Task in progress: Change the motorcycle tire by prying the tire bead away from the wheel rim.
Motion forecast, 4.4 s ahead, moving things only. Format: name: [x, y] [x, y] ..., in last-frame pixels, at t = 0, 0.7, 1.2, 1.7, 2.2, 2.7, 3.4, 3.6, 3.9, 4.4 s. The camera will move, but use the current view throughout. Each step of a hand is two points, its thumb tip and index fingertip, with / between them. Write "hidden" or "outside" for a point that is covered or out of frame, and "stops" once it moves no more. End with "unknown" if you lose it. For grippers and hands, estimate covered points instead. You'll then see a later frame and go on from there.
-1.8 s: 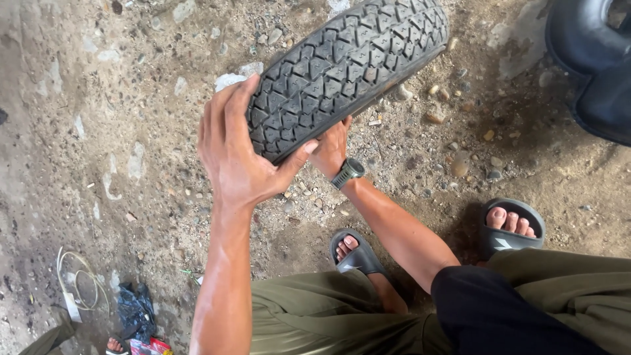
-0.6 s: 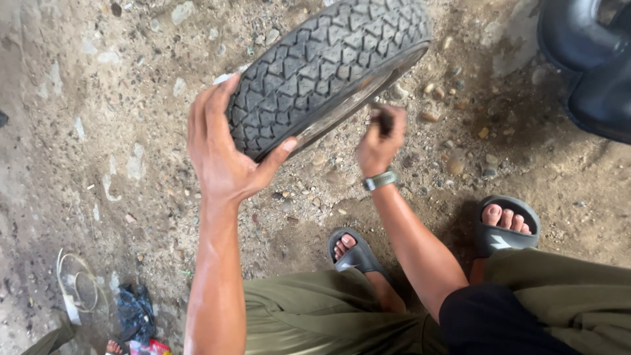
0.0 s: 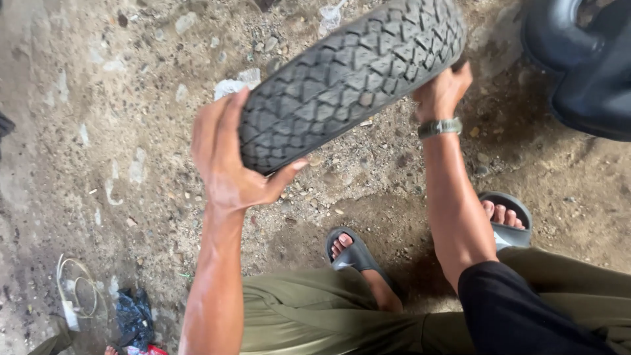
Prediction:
treaded tire on metal rim: [350, 84] [347, 77] [348, 69] [342, 65] [338, 60] [342, 60] stops
dark folded sandpaper piece: [458, 65] [476, 69] hidden hidden hidden hidden hidden [375, 110] [367, 119] [352, 121]
left hand: [299, 164]/[243, 99] [304, 149]/[247, 85] [305, 135]/[254, 72] [297, 137]/[248, 72] [290, 131]/[242, 66] [293, 130]/[244, 69] [293, 135]/[243, 72] [290, 132]/[239, 69] [295, 128]/[245, 66] [294, 129]/[246, 67]
right hand: [439, 53]/[444, 49] [469, 53]/[472, 48] [338, 114]/[333, 108] [316, 116]/[321, 116] [322, 115]/[321, 116] [316, 117]/[318, 115] [315, 118]/[315, 129] [362, 106]/[365, 101] [351, 116]/[355, 111] [360, 120]/[361, 88]

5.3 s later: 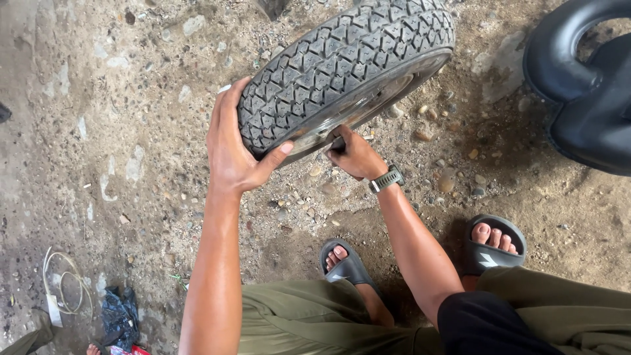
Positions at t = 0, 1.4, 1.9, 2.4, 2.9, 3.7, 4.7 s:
dark folded sandpaper piece: [338, 144] [456, 79] [424, 92] [366, 120] [378, 106] [378, 108] hidden
left hand: [288, 144]/[244, 80] [292, 167]/[250, 100] [303, 150]/[261, 79] [313, 139]/[267, 68] [325, 132]/[280, 60] [330, 122]/[284, 52] [330, 119]/[283, 49]
right hand: [334, 157]/[329, 145] [420, 78]/[480, 32] [394, 87]/[454, 45] [355, 127]/[368, 107] [360, 106]/[368, 108] [361, 96]/[377, 81] [381, 101]/[369, 104]

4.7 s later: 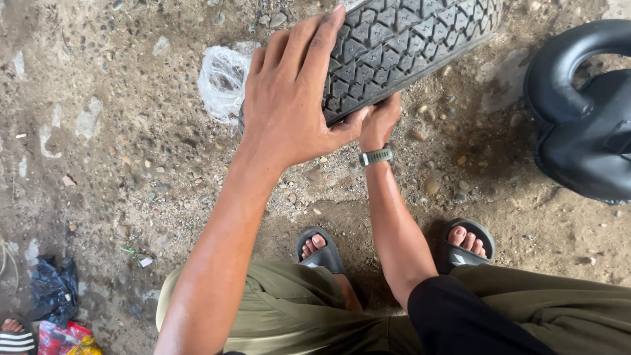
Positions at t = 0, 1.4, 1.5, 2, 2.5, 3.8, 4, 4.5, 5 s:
dark folded sandpaper piece: hidden [375, 104] [374, 103] [342, 120] [329, 120] hidden hidden hidden hidden
left hand: [365, 105]/[338, 13] [361, 97]/[337, 7] [360, 100]/[337, 4] [344, 110]/[326, 14] [323, 111]/[298, 19] [321, 114]/[295, 23] [324, 115]/[297, 24] [318, 116]/[293, 24] [319, 118]/[292, 25]
right hand: [388, 93]/[376, 94] [365, 105]/[376, 95] [367, 107]/[378, 87] [347, 112]/[348, 100] [334, 115]/[336, 123] [332, 119]/[328, 106] [329, 121]/[327, 113] [332, 127]/[332, 114] [327, 119]/[328, 117]

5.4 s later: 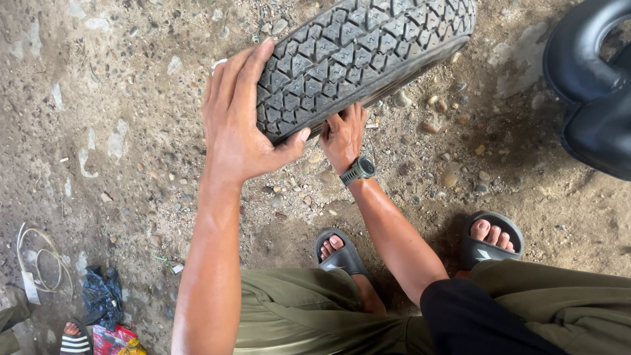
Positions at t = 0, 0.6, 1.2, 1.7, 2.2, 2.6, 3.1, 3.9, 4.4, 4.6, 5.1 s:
treaded tire on metal rim: [364, 64] [366, 65] [364, 64] [363, 64] [366, 66] [368, 64] [366, 68] [363, 71] [334, 76] [324, 80] [309, 84]
dark folded sandpaper piece: hidden hidden hidden hidden [320, 129] [317, 127] [320, 123] [317, 123] [305, 126] [300, 125] [296, 126]
left hand: [304, 130]/[268, 46] [307, 131]/[271, 46] [303, 131]/[267, 46] [304, 130]/[265, 47] [304, 131]/[267, 50] [305, 135]/[261, 52] [301, 134]/[259, 52] [298, 137]/[256, 54] [263, 146]/[224, 70] [253, 150]/[210, 77] [236, 150]/[188, 80]
right hand: [334, 128]/[334, 129] [327, 128]/[331, 132] [324, 122]/[322, 115] [325, 127]/[330, 131] [324, 127]/[330, 132] [318, 128]/[323, 133] [317, 121]/[325, 131] [316, 122]/[319, 122] [306, 125]/[309, 130] [302, 123]/[302, 123] [291, 117]/[290, 122]

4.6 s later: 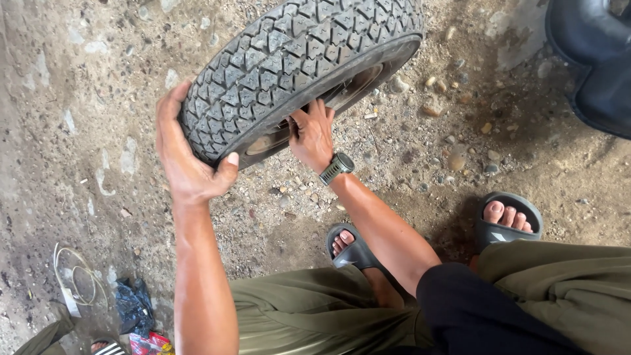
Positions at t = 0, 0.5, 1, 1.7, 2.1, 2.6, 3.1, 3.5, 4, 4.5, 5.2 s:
treaded tire on metal rim: [301, 81] [290, 85] [298, 84] [313, 85] [317, 81] [319, 80] [320, 78] [319, 81] [306, 80] [304, 82] [313, 83]
dark folded sandpaper piece: [293, 125] [289, 127] [291, 127] [299, 134] [301, 138] [306, 138] [307, 131] [312, 126] stops
left hand: [236, 161]/[186, 92] [224, 160]/[168, 98] [234, 161]/[179, 97] [250, 161]/[194, 91] [256, 161]/[201, 89] [259, 158]/[202, 83] [264, 157]/[213, 84] [265, 155]/[216, 80] [263, 152]/[213, 79] [259, 156]/[208, 83] [260, 159]/[212, 81]
right hand: [295, 123]/[295, 123] [283, 118]/[283, 124] [287, 117]/[284, 121] [293, 127]/[290, 129] [294, 129]/[294, 134] [300, 126]/[302, 133] [305, 126]/[311, 131] [311, 125]/[318, 132] [317, 118]/[321, 130] [317, 124]/[323, 130] [313, 118]/[320, 132]

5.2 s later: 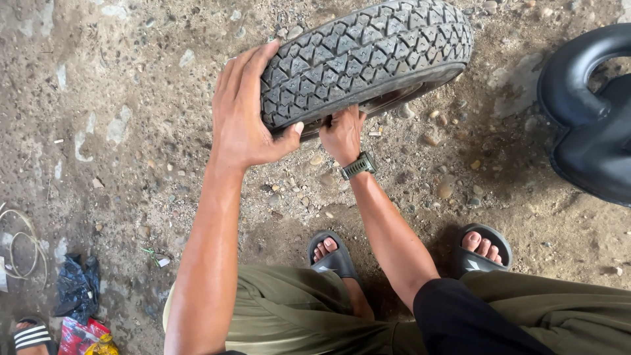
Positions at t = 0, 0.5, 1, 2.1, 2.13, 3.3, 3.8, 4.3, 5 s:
right hand: [328, 118]/[333, 131] [326, 119]/[328, 130] [325, 120]/[330, 129] [319, 123]/[316, 134] [321, 121]/[320, 131] [316, 119]/[314, 129] [314, 118]/[313, 122] [317, 117]/[323, 126] [319, 115]/[324, 132]

